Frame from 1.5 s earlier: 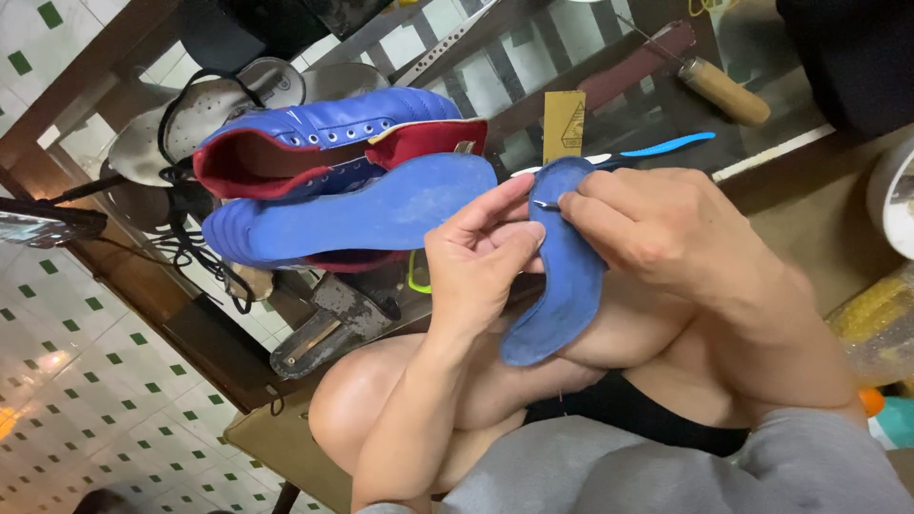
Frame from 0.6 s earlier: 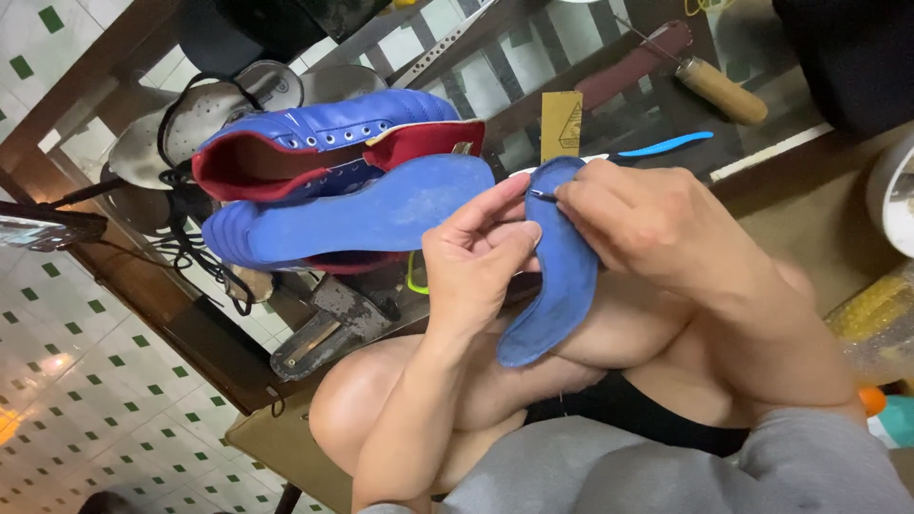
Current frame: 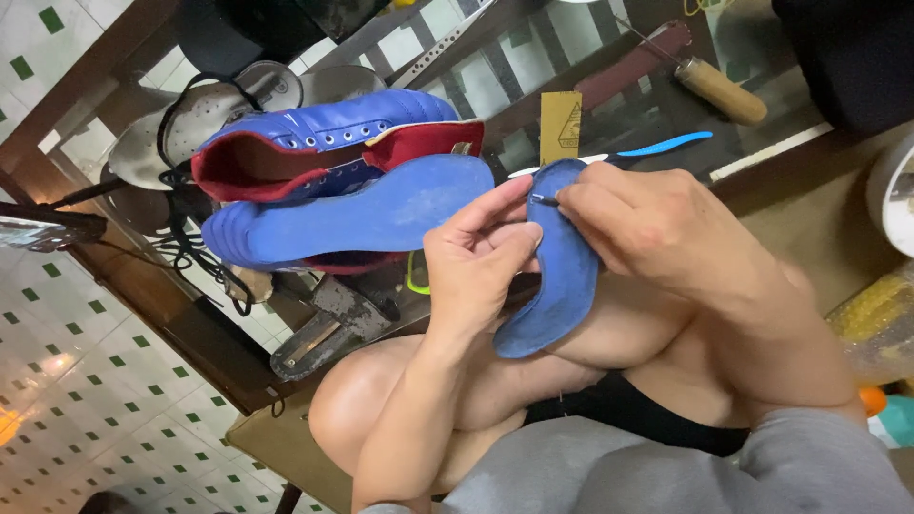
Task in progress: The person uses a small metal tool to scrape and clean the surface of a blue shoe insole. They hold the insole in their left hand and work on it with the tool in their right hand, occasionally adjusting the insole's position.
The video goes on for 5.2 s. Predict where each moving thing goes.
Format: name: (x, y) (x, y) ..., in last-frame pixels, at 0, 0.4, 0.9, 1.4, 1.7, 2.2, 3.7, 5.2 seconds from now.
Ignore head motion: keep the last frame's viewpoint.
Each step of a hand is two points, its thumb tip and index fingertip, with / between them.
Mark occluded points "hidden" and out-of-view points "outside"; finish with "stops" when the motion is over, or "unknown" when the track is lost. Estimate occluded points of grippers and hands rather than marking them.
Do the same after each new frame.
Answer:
curved blue insole piece: (567, 263) (567, 263) (568, 263) (559, 254) (560, 254) (571, 250) (577, 270) (596, 252)
small metal scraper with pale wooden handle: (550, 201) (550, 208) (577, 205) (570, 237) (568, 232) (618, 187) (644, 207) (638, 224)
left hand: (532, 231)/(523, 182) (531, 236)/(523, 184) (531, 236)/(523, 184) (542, 240)/(489, 191) (545, 238)/(500, 199) (537, 234)/(499, 192) (537, 241)/(496, 196) (557, 242)/(560, 227)
right hand: (577, 216)/(565, 200) (577, 223)/(564, 210) (561, 217)/(561, 195) (554, 215)/(547, 203) (554, 219)/(549, 206) (576, 164)/(583, 175) (597, 163)/(600, 185) (583, 180)/(594, 203)

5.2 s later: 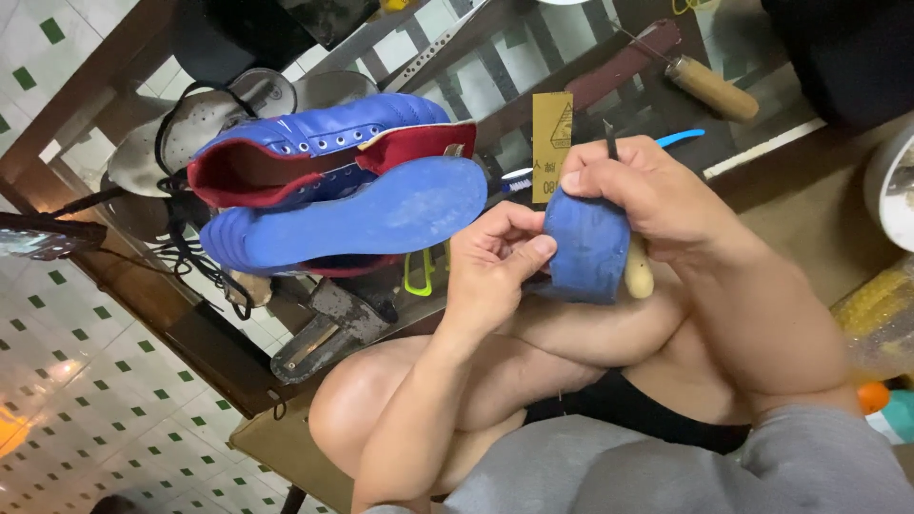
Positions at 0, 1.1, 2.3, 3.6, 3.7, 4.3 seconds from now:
curved blue insole piece: (587, 250) (566, 247) (540, 234) (544, 238) stops
small metal scraper with pale wooden handle: (627, 221) (553, 210) (538, 214) stops
left hand: (549, 241)/(551, 227) (528, 223)/(529, 205) (523, 226)/(519, 199) (528, 229)/(529, 202) stops
right hand: (571, 178)/(583, 202) (580, 207)/(565, 202) (557, 234)/(548, 211) stops

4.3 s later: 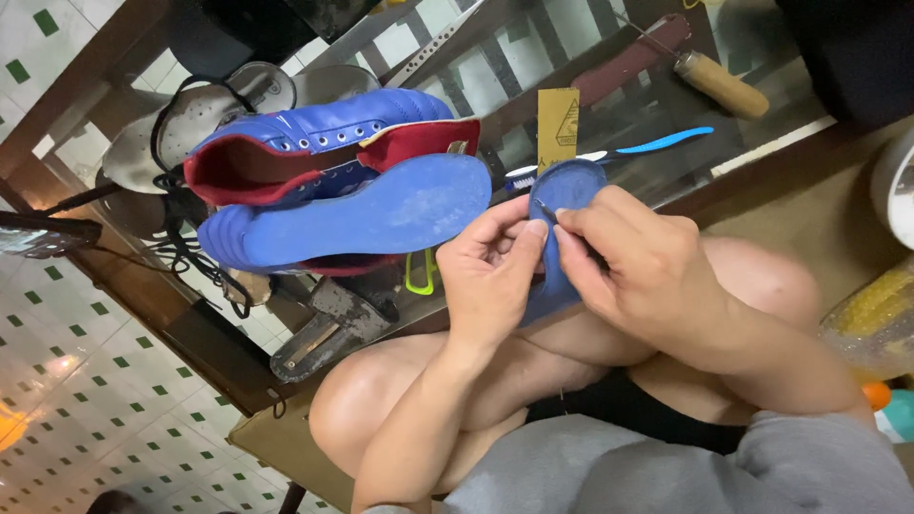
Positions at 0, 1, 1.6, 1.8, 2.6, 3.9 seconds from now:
small metal scraper with pale wooden handle: (550, 216) (552, 212) (560, 212) (563, 220) (567, 229) (558, 233)
left hand: (537, 232)/(538, 204) (539, 232)/(540, 203) (539, 236)/(534, 186) (540, 239)/(544, 183) (547, 250)/(546, 193) (521, 213)/(538, 221)
right hand: (567, 237)/(561, 218) (567, 233)/(564, 221) (574, 232)/(575, 219) (579, 241)/(575, 232) (587, 251)/(587, 249) (577, 257)/(581, 255)

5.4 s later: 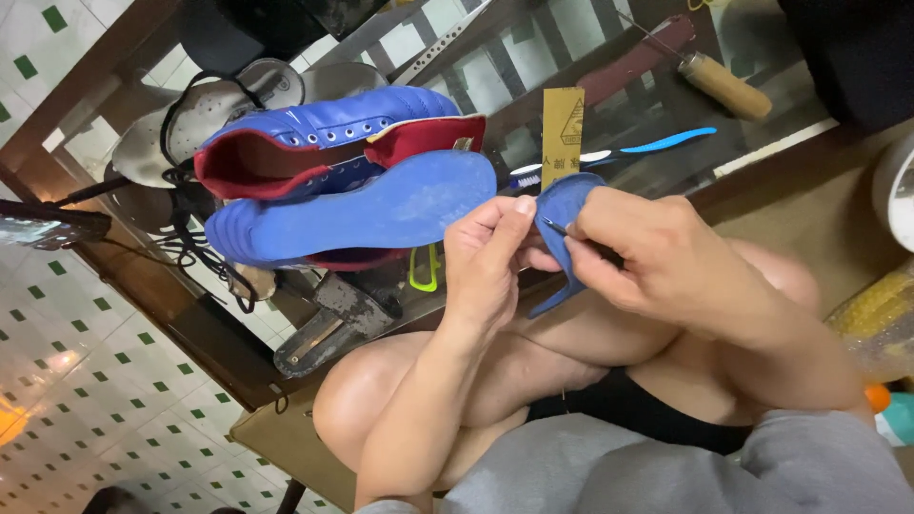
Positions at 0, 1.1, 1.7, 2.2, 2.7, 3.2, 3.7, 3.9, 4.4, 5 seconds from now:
curved blue insole piece: (557, 243) (557, 245) (558, 243) (560, 239) (561, 245) (561, 243) (571, 252) (572, 251) (574, 267) (564, 263)
small metal scraper with pale wooden handle: (560, 230) (561, 232) (564, 232) (563, 227) (565, 238) (565, 229) (577, 218) (579, 205) (626, 192) (571, 213)
left hand: (524, 208)/(541, 214) (525, 210)/(542, 215) (523, 207)/(542, 212) (525, 208)/(545, 213) (528, 211)/(544, 216) (527, 211)/(547, 216) (535, 213)/(546, 221) (542, 219)/(559, 207) (555, 245)/(556, 226) (547, 238)/(548, 219)
right hand: (581, 254)/(585, 252) (584, 257)/(587, 254) (585, 254)/(589, 251) (585, 249)/(592, 246) (588, 256)/(597, 255) (587, 245)/(592, 249) (599, 234)/(591, 223) (595, 222)/(591, 220) (634, 207)/(645, 191) (587, 237)/(589, 230)

